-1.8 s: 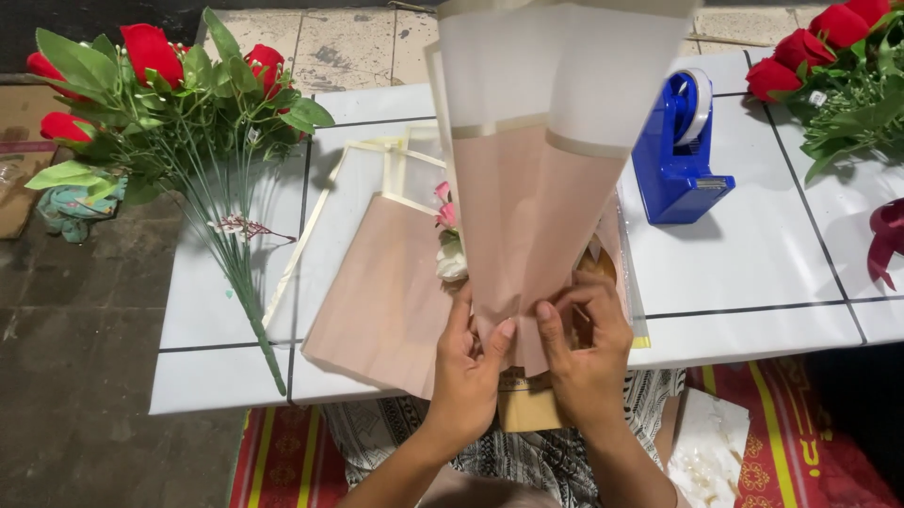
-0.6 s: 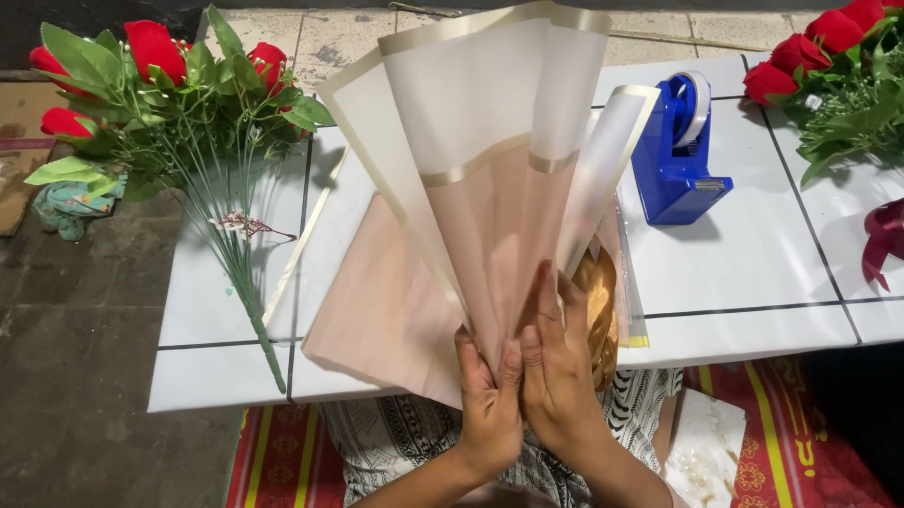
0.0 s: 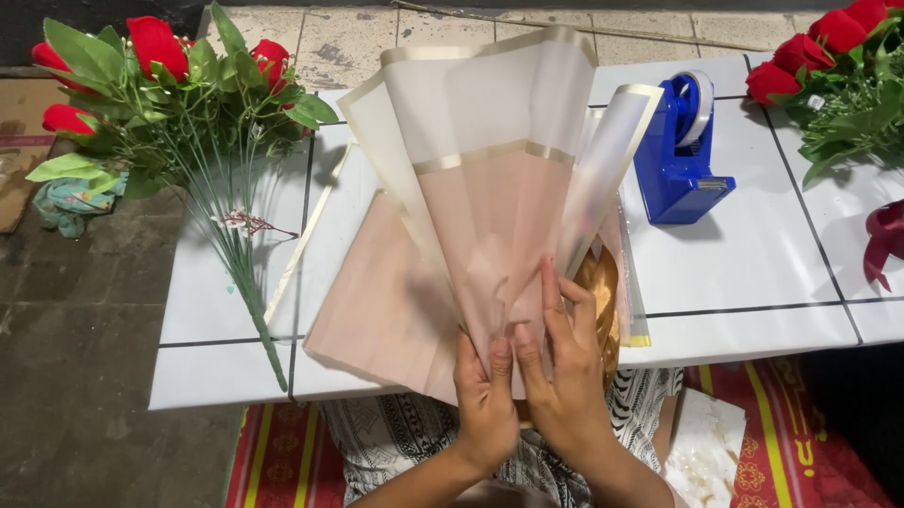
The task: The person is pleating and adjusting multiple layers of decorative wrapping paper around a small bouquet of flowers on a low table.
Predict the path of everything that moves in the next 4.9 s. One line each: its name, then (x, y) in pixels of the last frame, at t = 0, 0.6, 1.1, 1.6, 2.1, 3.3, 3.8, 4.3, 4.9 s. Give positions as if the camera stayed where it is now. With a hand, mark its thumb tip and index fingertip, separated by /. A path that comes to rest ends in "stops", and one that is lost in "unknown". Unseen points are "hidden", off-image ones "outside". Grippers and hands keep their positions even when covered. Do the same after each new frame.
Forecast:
pink and white gold-edged wrapping paper: (487, 195) (507, 201) (511, 215) (509, 229) (515, 231) (514, 231) (539, 264) (574, 227) (495, 241)
left hand: (506, 345)/(507, 313) (498, 362)/(526, 331) (503, 360)/(499, 331) (513, 362)/(495, 312) (507, 348)/(498, 317) (490, 358)/(497, 321) (480, 342)/(480, 305) (488, 326)/(470, 292) (511, 340)/(493, 286)
right hand: (521, 326)/(544, 261) (534, 314)/(548, 269) (533, 326)/(557, 281) (516, 351)/(553, 288) (554, 340)/(599, 276) (551, 357)/(550, 298) (633, 375)/(612, 332) (626, 318)/(634, 296) (535, 291)/(532, 282)

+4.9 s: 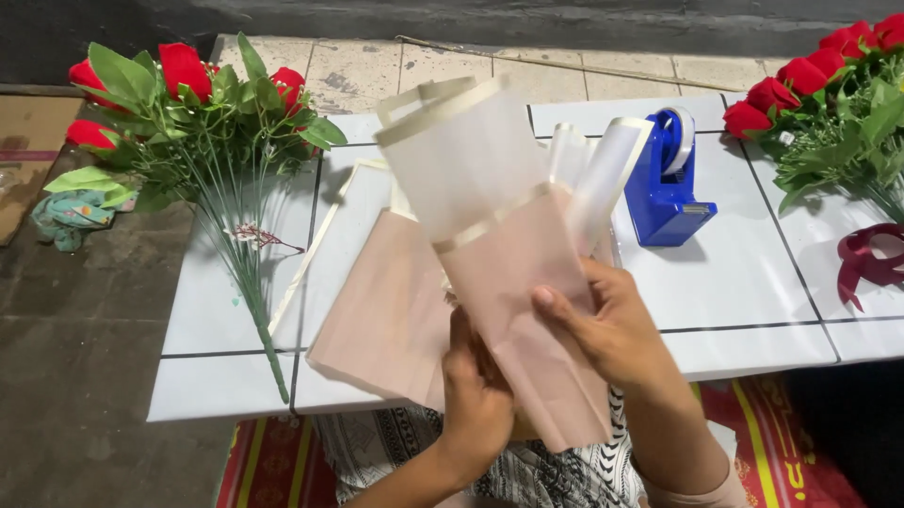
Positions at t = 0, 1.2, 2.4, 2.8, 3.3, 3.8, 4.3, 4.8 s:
pink and white gold-edged wrapping paper: (501, 254) (527, 233) (495, 237) (497, 256) (497, 233) (503, 238) (490, 236) (483, 232)
left hand: (514, 347)/(498, 296) (498, 329)/(460, 287) (515, 352)/(484, 298) (534, 355)/(512, 317) (522, 336)/(499, 298) (506, 328)/(503, 322) (499, 330)/(497, 309) (509, 341)/(465, 297)
right hand: (539, 300)/(535, 293) (541, 313)/(591, 266) (545, 304)/(547, 303) (544, 311)/(548, 313) (519, 346)/(516, 325) (536, 334)/(553, 302) (524, 359)/(515, 295) (515, 347)/(526, 286)

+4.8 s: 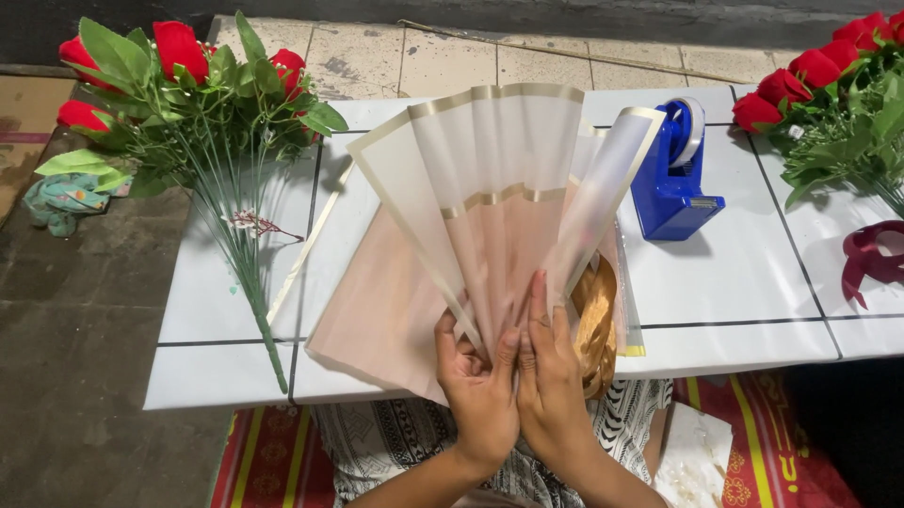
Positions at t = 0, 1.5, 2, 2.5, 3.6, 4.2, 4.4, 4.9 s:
left hand: (513, 332)/(468, 287) (507, 293)/(482, 244) (509, 297)/(475, 249) (509, 300)/(475, 253) (507, 360)/(517, 297) (507, 358)/(515, 300) (512, 349)/(514, 290) (510, 333)/(510, 303)
right hand: (519, 338)/(531, 277) (525, 328)/(515, 271) (532, 332)/(522, 275) (526, 326)/(519, 276) (524, 322)/(519, 278) (537, 341)/(526, 297) (537, 339)/(528, 294) (508, 275)/(505, 222)

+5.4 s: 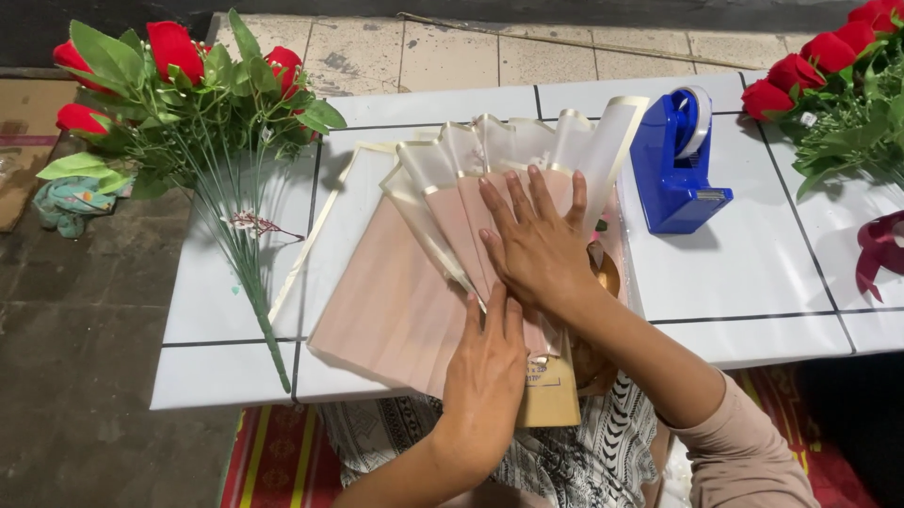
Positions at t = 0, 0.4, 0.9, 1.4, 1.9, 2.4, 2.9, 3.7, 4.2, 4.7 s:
left hand: (502, 348)/(508, 304) (513, 350)/(508, 289) (507, 349)/(510, 287) (508, 356)/(508, 285) (512, 360)/(506, 283) (494, 353)/(509, 283) (502, 353)/(506, 286) (511, 350)/(503, 284) (509, 340)/(505, 275) (497, 344)/(515, 268)
right hand: (487, 231)/(492, 182) (489, 221)/(495, 172) (525, 288)/(529, 243) (528, 384)/(541, 309) (543, 353)/(559, 278) (484, 107)/(532, 74) (487, 122)/(508, 82) (480, 85)/(472, 67) (506, 98)/(510, 58) (530, 82)/(505, 66)

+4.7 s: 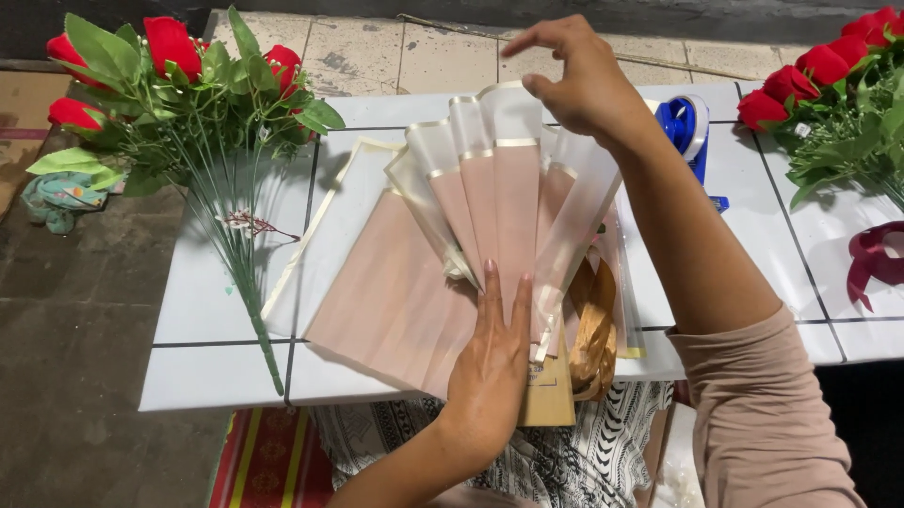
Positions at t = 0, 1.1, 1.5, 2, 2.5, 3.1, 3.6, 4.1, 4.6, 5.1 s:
right hand: (536, 84)/(511, 67) (499, 125)/(505, 129) (508, 93)/(499, 96) (494, 97)/(505, 66) (508, 110)/(511, 78) (732, 160)/(728, 175) (719, 194)/(718, 198) (731, 191)/(713, 193) (761, 184)/(748, 204) (729, 225)/(720, 215)

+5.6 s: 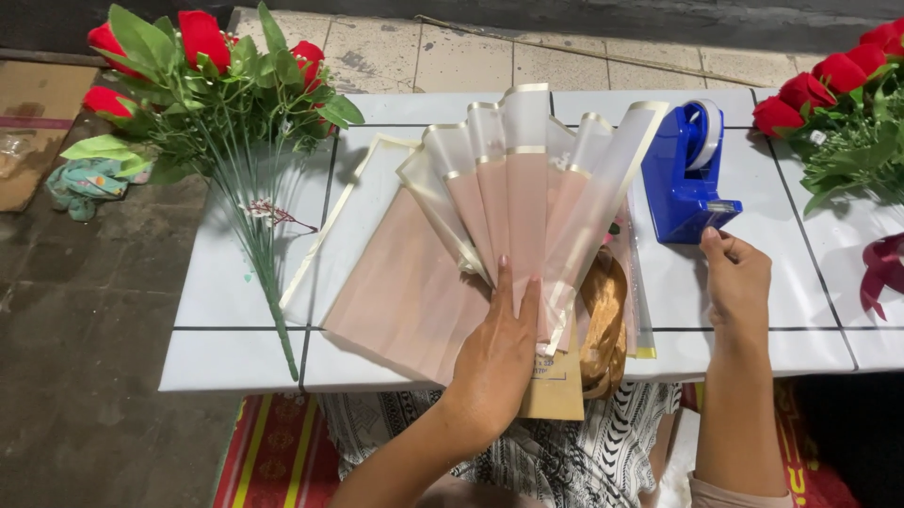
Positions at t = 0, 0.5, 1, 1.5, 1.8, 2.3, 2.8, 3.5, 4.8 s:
left hand: (508, 339)/(527, 274) (516, 329)/(526, 280) (513, 328)/(528, 281) (522, 331)/(529, 280) (522, 330)/(522, 297) (522, 330)/(517, 308) (520, 332)/(516, 311) (512, 330)/(509, 310) (510, 330)/(527, 275)
right hand: (710, 236)/(702, 264) (682, 293)/(683, 306) (551, 315)/(555, 310) (539, 303)/(558, 301) (547, 302)/(555, 299) (564, 301)/(565, 302) (568, 298)/(561, 264) (597, 302)/(603, 252) (728, 208)/(728, 202)

